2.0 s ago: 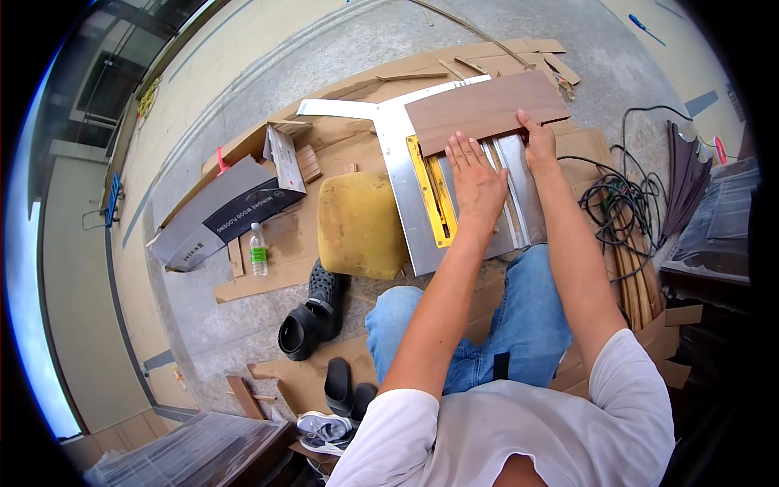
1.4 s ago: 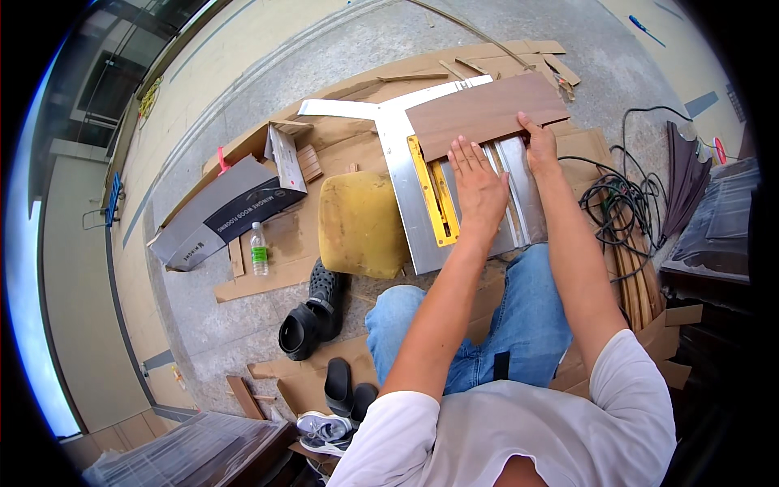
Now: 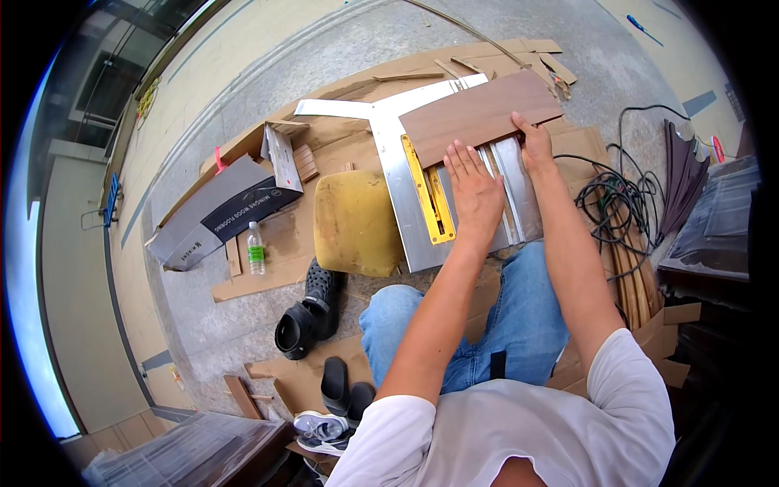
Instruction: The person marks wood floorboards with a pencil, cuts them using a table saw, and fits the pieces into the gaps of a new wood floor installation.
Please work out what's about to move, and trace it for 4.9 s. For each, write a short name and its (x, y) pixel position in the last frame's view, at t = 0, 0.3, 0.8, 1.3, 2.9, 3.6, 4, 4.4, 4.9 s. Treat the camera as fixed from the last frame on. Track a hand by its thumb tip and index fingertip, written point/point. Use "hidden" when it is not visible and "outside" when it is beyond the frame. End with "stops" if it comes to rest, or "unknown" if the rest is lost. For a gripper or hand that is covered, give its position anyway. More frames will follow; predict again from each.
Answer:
short brown wood floorboard: (481, 116) (481, 117) (482, 117) (481, 117) (490, 101) (265, 167) (306, 121) (322, 107) (329, 115)
red pencil: hidden hidden hidden hidden (581, 87) (306, 169) (352, 129) (365, 119) (370, 124)
right hand: (515, 114)/(516, 106) (515, 114)/(518, 106) (516, 115)/(518, 107) (515, 114)/(517, 106) (562, 65)/(550, 57) (300, 182)/(285, 161) (345, 139)/(341, 112) (360, 131)/(354, 104) (366, 138)/(360, 110)

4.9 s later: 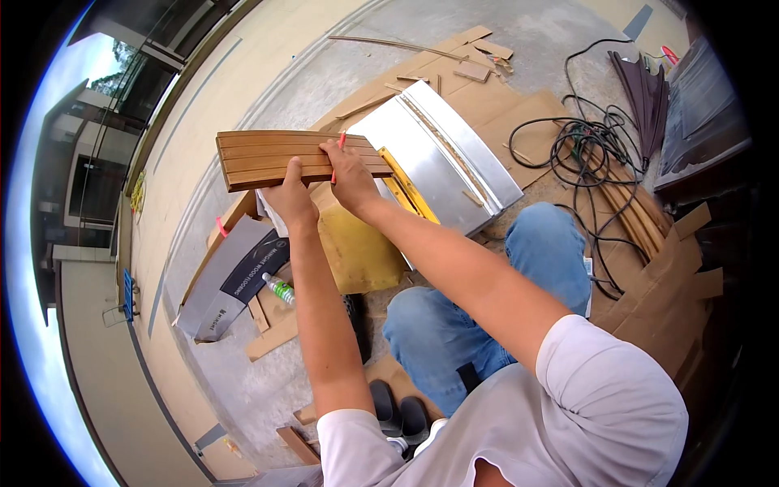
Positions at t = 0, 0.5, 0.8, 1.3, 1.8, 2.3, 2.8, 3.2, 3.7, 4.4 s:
short brown wood floorboard: (302, 158) (308, 170) (311, 182) (317, 200) (287, 258) (289, 229) hidden hidden hidden hidden
red pencil: (338, 156) (346, 170) (351, 181) (361, 203) (405, 74) (434, 93) hidden hidden hidden hidden
left hand: (296, 158)/(280, 155) (302, 172)/(282, 165) (307, 186)/(283, 177) (313, 207)/(289, 195) (252, 311)/(249, 299) (235, 295)/(241, 275) unknown
right hand: (338, 169)/(326, 147) (346, 184)/(336, 157) (352, 198)/(341, 168) (360, 218)/(351, 185) (392, 88)/(400, 81) (409, 99)/(407, 98) unknown

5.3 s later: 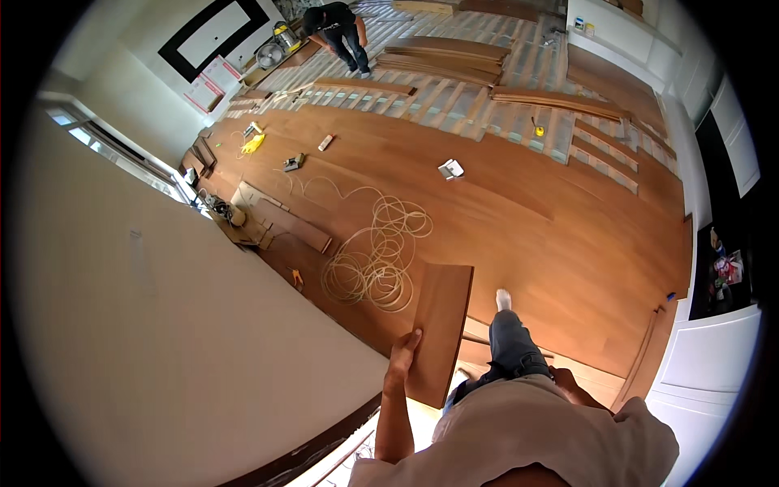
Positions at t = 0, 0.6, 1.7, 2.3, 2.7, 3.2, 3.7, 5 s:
short brown wood floorboard: (438, 331) (420, 307) (369, 185) (308, 181) (247, 177) (238, 185) (225, 181) (194, 149)
left hand: (416, 333)/(421, 337) (421, 314)/(435, 312) (369, 188)/(379, 182) (307, 187)/(315, 180) (243, 178)/(251, 178) (234, 187)/(241, 185) (218, 185)/(223, 183) (189, 154)/(190, 152)
right hand: (546, 369)/(546, 380) (519, 155)/(521, 159) (421, 102)/(422, 103) (367, 117)/(369, 116) (341, 137)/(341, 138) (290, 133)/(291, 137) (271, 125)/(273, 127) (232, 118)/(234, 119)

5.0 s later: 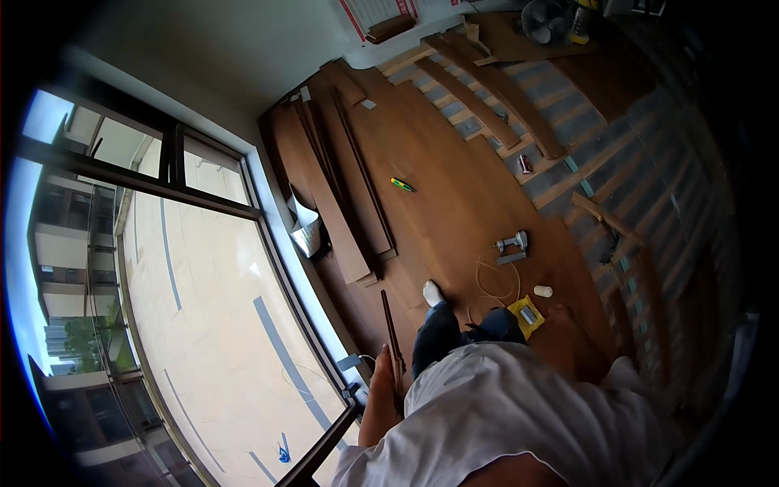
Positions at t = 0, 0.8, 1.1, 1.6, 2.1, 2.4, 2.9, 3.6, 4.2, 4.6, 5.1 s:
short brown wood floorboard: (393, 343) (388, 147) (401, 88) (373, 61) (383, 85) (373, 99) (368, 101) stops
left hand: (373, 352)/(386, 363) (368, 143)/(371, 163) (388, 86)/(385, 98) (362, 68)/(362, 78) (353, 112)/(352, 112) (372, 129)/(378, 123) (361, 106)/(358, 101) stops
right hand: (533, 306)/(532, 307) (439, 138)/(440, 145) (409, 81)/(414, 93) (383, 51)/(389, 57) (389, 78)/(394, 81) (380, 92)/(384, 94) (373, 95)/(377, 97) stops

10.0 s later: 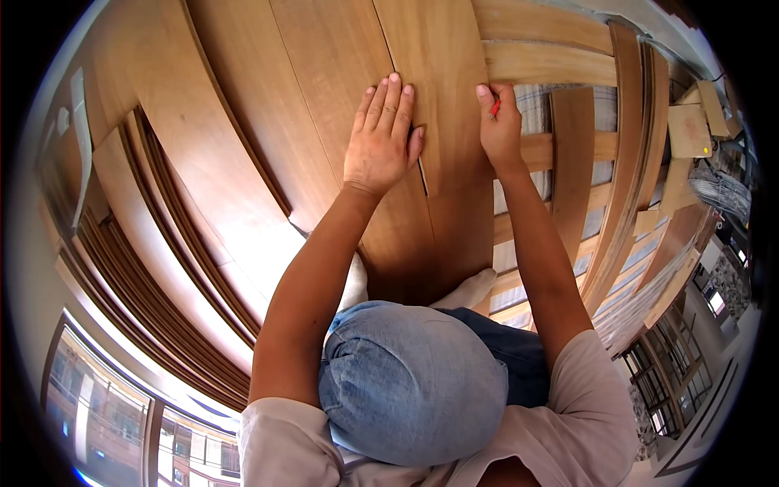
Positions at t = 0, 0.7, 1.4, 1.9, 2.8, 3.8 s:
short brown wood floorboard: (443, 91) (434, 77) (423, 43) stops
red pencil: (495, 106) (492, 107) (490, 87) (448, 70) (427, 10) (420, 5)
left hand: (419, 126)/(409, 85) (423, 130)/(412, 92) (422, 143)/(411, 105) (421, 150)/(411, 111) stops
right hand: (479, 88)/(486, 89) (472, 95)/(483, 96) (458, 82)/(469, 64) (423, 72)/(425, 47) (401, 5)/(406, 5) (398, 2)/(402, 1)

